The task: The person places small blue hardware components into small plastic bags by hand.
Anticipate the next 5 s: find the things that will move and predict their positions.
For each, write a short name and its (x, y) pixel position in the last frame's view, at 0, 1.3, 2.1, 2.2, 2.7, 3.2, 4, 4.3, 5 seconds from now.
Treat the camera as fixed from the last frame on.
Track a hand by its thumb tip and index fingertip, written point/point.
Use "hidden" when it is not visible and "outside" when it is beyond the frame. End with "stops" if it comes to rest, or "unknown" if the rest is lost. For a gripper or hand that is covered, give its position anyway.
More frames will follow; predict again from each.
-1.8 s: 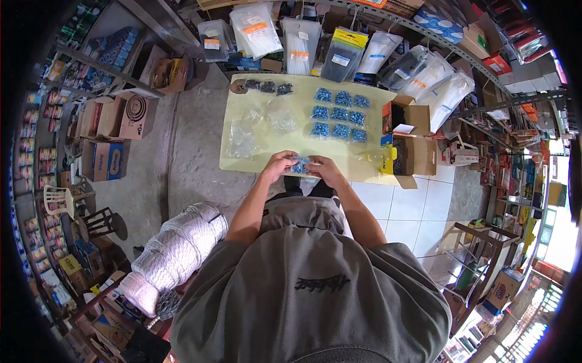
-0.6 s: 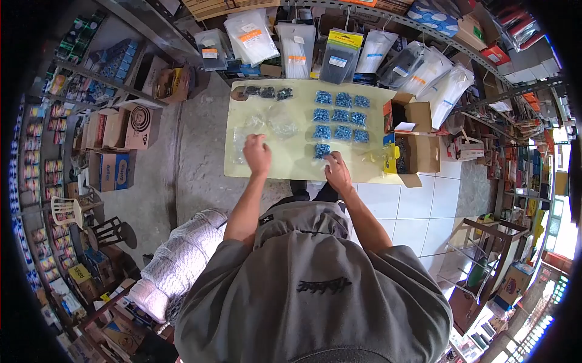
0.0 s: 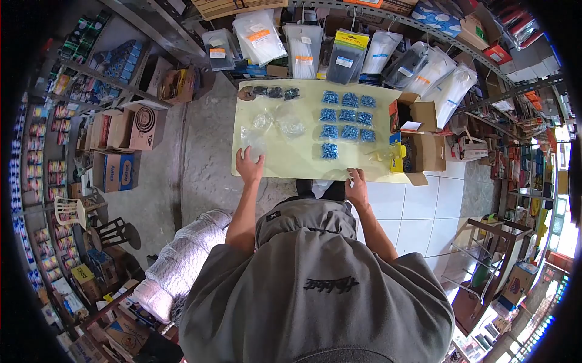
small clear plastic bag: (253, 147) (379, 141) (421, 148) (417, 147) (403, 138) (402, 134) (401, 149) (398, 150) (403, 146)
left hand: (262, 156)/(248, 145) (352, 142)/(352, 142) (407, 161)/(403, 151) (401, 159)/(399, 151) (394, 152)/(391, 146) (394, 150)/(390, 146) (397, 161)/(407, 132) (388, 161)/(402, 135) (391, 155)/(397, 132)
right hand: (349, 180)/(349, 169) (405, 139)/(404, 131) (416, 152)/(413, 151) (414, 151)/(410, 151) (403, 153)/(407, 145) (405, 146)/(410, 136) (401, 150)/(401, 140) (400, 156)/(400, 141) (409, 156)/(406, 151)

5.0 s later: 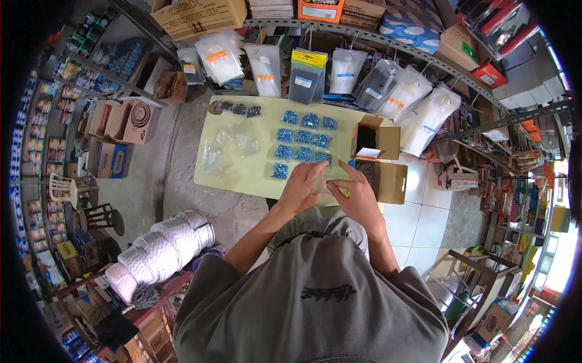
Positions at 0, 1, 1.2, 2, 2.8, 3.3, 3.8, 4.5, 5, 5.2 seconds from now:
small clear plastic bag: (326, 178) (312, 180) (309, 182) (310, 184) (311, 186) (310, 187) (309, 187) (316, 190) (335, 188) (339, 190)
handful of small blue components: hidden hidden hidden hidden hidden hidden hidden (376, 183) (370, 192) (361, 193)
left hand: (321, 185)/(325, 162) (310, 189)/(312, 166) (309, 186)/(310, 169) (313, 190)/(314, 172) (314, 191)/(315, 175) (314, 193)/(314, 176) (314, 192)/(313, 176) (321, 195)/(322, 178) (340, 196)/(338, 175) (342, 197)/(341, 177)
right hand: (332, 189)/(331, 183) (360, 183)/(359, 161) (356, 186)/(352, 166) (352, 184)/(348, 176) (355, 191)/(353, 189) (349, 192)/(346, 185) (364, 175)/(358, 179) (379, 173)/(376, 178) (372, 184)/(360, 182) (360, 185)/(351, 185)

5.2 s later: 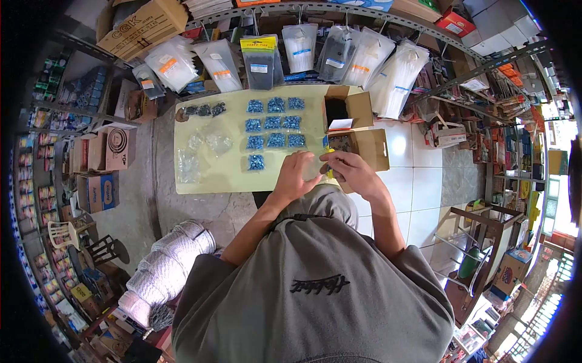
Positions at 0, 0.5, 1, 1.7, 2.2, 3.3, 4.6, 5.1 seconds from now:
small clear plastic bag: (313, 169) (314, 172) (313, 174) (314, 174) (315, 174) (315, 173) (321, 178) (323, 180)
handful of small blue components: (335, 168) (322, 166) (324, 173) (336, 166) hidden hidden hidden hidden
left hand: (319, 175)/(313, 156) (320, 176)/(315, 159) (320, 178)/(315, 158) (321, 179)/(318, 164) (323, 180)/(321, 164) (322, 179)/(319, 164) (323, 186)/(326, 165) (325, 186)/(327, 169)
right hand: (331, 159)/(322, 161) (330, 159)/(323, 164) (328, 161)/(321, 166) (329, 170)/(331, 163) (332, 165)/(326, 162) (333, 167)/(325, 161) (335, 176)/(326, 166) (333, 171)/(326, 166)

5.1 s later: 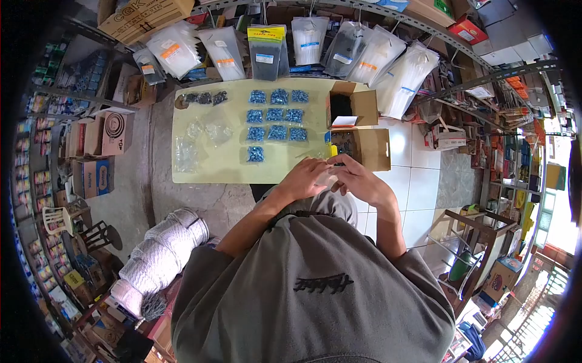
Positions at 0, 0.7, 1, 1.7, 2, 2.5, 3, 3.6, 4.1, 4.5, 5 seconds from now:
small clear plastic bag: (325, 178) (297, 157) (292, 160) (287, 161) stops
left hand: (326, 183)/(329, 167) (308, 158)/(303, 147) (302, 164)/(297, 149) (288, 163)/(288, 155) (286, 164)/(286, 156) (286, 165)/(286, 157) (286, 165)/(286, 157) (284, 164)/(281, 156) stops
right hand: (336, 170)/(329, 164) (349, 152)/(347, 143) (340, 157)/(339, 140) (340, 143)/(341, 140) (345, 139)/(342, 139) (348, 131)/(345, 136) (344, 123)/(352, 126) (292, 159)/(296, 158) (294, 156)/(291, 154) (295, 158)/(290, 157) (302, 154)/(296, 154)

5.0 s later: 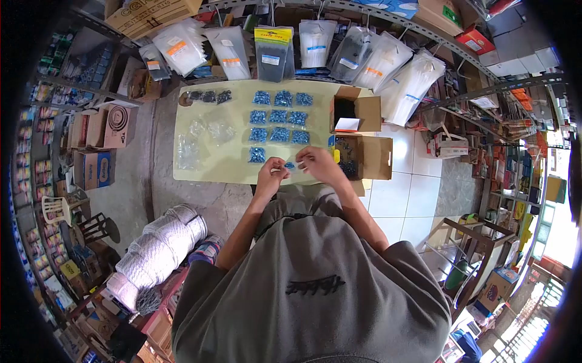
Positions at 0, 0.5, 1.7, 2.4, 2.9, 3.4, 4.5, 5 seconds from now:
right hand: (303, 158)/(297, 157) (343, 169)/(342, 151) (351, 154)/(352, 152) (293, 166)/(286, 165) (292, 168)/(288, 165) (292, 167)/(288, 165) (296, 174)/(288, 166) (294, 173)/(289, 165)

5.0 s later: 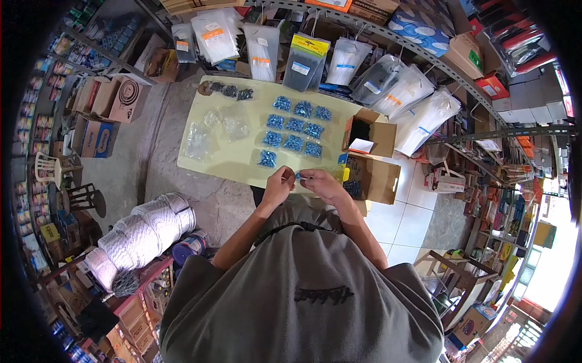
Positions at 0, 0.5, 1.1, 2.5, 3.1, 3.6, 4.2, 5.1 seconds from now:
right hand: (304, 183)/(300, 174) (305, 176)/(300, 172) (308, 172)/(301, 171) (306, 182)/(308, 178) (349, 186)/(346, 171) (345, 177)/(341, 173) (362, 170)/(358, 173) (372, 170)/(369, 180)

